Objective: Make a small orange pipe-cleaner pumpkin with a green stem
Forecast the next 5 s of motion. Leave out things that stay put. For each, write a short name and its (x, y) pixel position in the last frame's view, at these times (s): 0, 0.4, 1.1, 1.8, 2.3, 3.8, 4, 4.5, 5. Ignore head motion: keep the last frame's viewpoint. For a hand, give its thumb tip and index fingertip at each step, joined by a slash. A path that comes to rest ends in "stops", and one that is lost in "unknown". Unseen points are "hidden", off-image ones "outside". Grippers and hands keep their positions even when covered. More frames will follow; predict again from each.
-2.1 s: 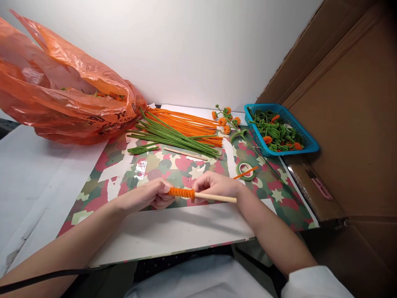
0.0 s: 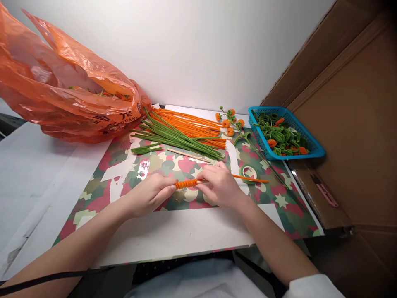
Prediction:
coiled orange pipe cleaner: (187, 184) (191, 178) (190, 178) (190, 178) (189, 178) (188, 177) (187, 172) (180, 176) (183, 197)
wooden dowel: (198, 182) (199, 174) (200, 173) (199, 172) (200, 172) (199, 171) (200, 168) (197, 170) (199, 199)
left hand: (174, 186)/(165, 199) (177, 185)/(171, 194) (179, 186)/(170, 195) (180, 185)/(169, 197) (180, 185)/(169, 197) (181, 183)/(172, 197) (177, 175)/(163, 190) (170, 173)/(156, 190) (171, 195)/(150, 199)
right hand: (195, 182)/(199, 184) (200, 176)/(197, 176) (198, 174)/(195, 176) (196, 174)/(197, 176) (198, 174)/(196, 177) (201, 176)/(195, 178) (201, 176)/(198, 178) (197, 179)/(200, 180) (194, 186)/(200, 190)

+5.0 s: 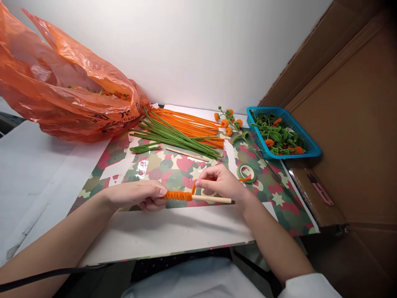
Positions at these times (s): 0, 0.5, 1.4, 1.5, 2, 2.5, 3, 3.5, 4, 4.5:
coiled orange pipe cleaner: (181, 195) (186, 175) (182, 193) (184, 196) (189, 175) (184, 169) (183, 181) (187, 190) (186, 168) (181, 167)
wooden dowel: (197, 197) (196, 174) (199, 195) (199, 197) (198, 172) (196, 165) (197, 179) (198, 191) (196, 165) (193, 165)
left hand: (169, 193)/(149, 197) (176, 175)/(161, 192) (170, 187)/(150, 197) (171, 190)/(151, 199) (178, 180)/(163, 193) (172, 168)/(156, 183) (172, 180)/(153, 192) (174, 186)/(152, 198) (173, 169)/(161, 184) (167, 168)/(151, 184)
right hand: (192, 184)/(198, 188) (198, 176)/(196, 183) (194, 192)/(197, 196) (194, 193)/(198, 194) (199, 171)/(204, 177) (194, 174)/(196, 180) (197, 182)/(200, 185) (200, 180)/(206, 184) (201, 170)/(198, 173) (196, 174)/(194, 174)

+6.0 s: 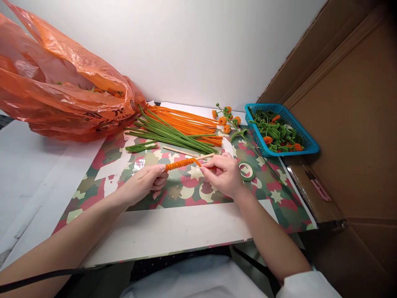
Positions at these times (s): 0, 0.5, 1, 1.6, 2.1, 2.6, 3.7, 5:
coiled orange pipe cleaner: (181, 164) (180, 171) (184, 182) (183, 166) (180, 166) (183, 179) (184, 165) (185, 171)
wooden dowel: (189, 161) (189, 170) (192, 181) (190, 164) (188, 164) (191, 179) (191, 162) (190, 170)
left hand: (167, 165)/(154, 181) (164, 171)/(145, 184) (169, 181)/(146, 194) (169, 168)/(155, 184) (164, 167)/(147, 183) (166, 180)/(145, 193) (167, 169)/(153, 187) (171, 172)/(155, 188)
right hand: (202, 167)/(204, 175) (194, 176)/(194, 175) (202, 169)/(203, 168) (201, 167)/(203, 173) (196, 173)/(198, 172) (203, 171)/(206, 169) (201, 168)/(204, 166) (199, 167)/(200, 168)

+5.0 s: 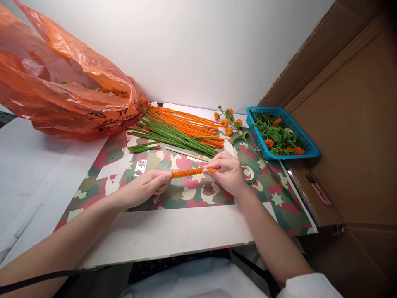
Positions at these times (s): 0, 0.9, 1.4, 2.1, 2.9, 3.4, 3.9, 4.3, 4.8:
coiled orange pipe cleaner: (187, 172) (184, 167) (185, 181) (186, 175) (189, 175) (187, 175) (185, 172) (181, 169) (182, 173)
wooden dowel: (192, 171) (189, 166) (191, 181) (190, 175) (191, 174) (191, 174) (188, 172) (184, 169) (183, 173)
left hand: (173, 173)/(157, 189) (166, 170)/(148, 184) (165, 182)/(144, 192) (172, 175)/(153, 189) (169, 176)/(156, 191) (169, 176)/(156, 190) (169, 171)/(153, 185) (165, 170)/(147, 181) (164, 170)/(161, 175)
right hand: (201, 169)/(203, 170) (206, 167)/(203, 172) (205, 179)/(205, 181) (203, 172)/(200, 174) (201, 171)/(203, 171) (201, 177)/(203, 179) (203, 172)/(199, 175) (200, 169)/(196, 171) (199, 174)/(202, 182)

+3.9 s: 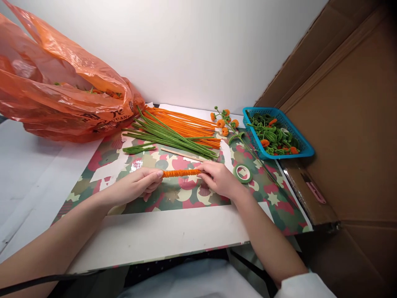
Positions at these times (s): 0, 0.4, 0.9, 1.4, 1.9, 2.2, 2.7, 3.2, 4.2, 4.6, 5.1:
coiled orange pipe cleaner: (181, 173) (177, 170) (178, 174) (181, 174) (177, 176) (177, 177) (184, 180) (183, 187) (177, 182) (181, 185) (180, 184)
wooden dowel: (184, 173) (180, 170) (179, 174) (182, 174) (178, 176) (177, 177) (184, 180) (183, 187) (177, 183) (181, 186) (181, 186)
left hand: (165, 172)/(149, 187) (161, 171)/(143, 182) (160, 172)/(157, 176) (159, 175)/(162, 174) (155, 172)/(156, 176) (156, 172)/(156, 176) (166, 177)/(168, 180) (176, 188)/(174, 194) (177, 185)/(176, 184) (184, 191)/(185, 187) (184, 188)/(183, 190)
right hand: (200, 173)/(195, 176) (196, 170)/(192, 172) (195, 174)/(199, 183) (196, 178)/(201, 186) (193, 183)/(201, 189) (193, 183)/(200, 190) (194, 184)/(200, 191) (188, 191)/(191, 200) (185, 187)/(179, 202) (181, 182)/(181, 201) (179, 185)/(179, 204)

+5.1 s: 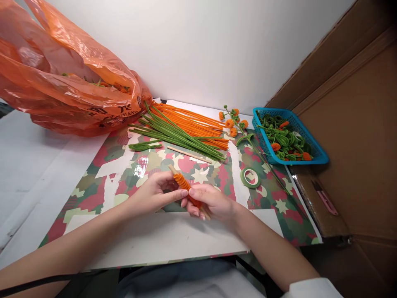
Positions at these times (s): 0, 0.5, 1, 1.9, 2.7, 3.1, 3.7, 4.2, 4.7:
coiled orange pipe cleaner: (186, 186) (185, 184) (185, 190) (182, 187) (182, 179) (182, 178) (182, 179) (181, 178) (185, 181)
wooden dowel: (188, 189) (186, 185) (185, 190) (183, 188) (183, 179) (183, 179) (182, 179) (182, 179) (185, 181)
right hand: (186, 187)/(184, 207) (190, 190)/(191, 205) (189, 189)/(183, 209) (191, 191)/(186, 209) (189, 187)/(190, 202) (189, 186)/(191, 202) (188, 186)/(191, 201) (187, 188)/(190, 202) (190, 186)/(194, 199)

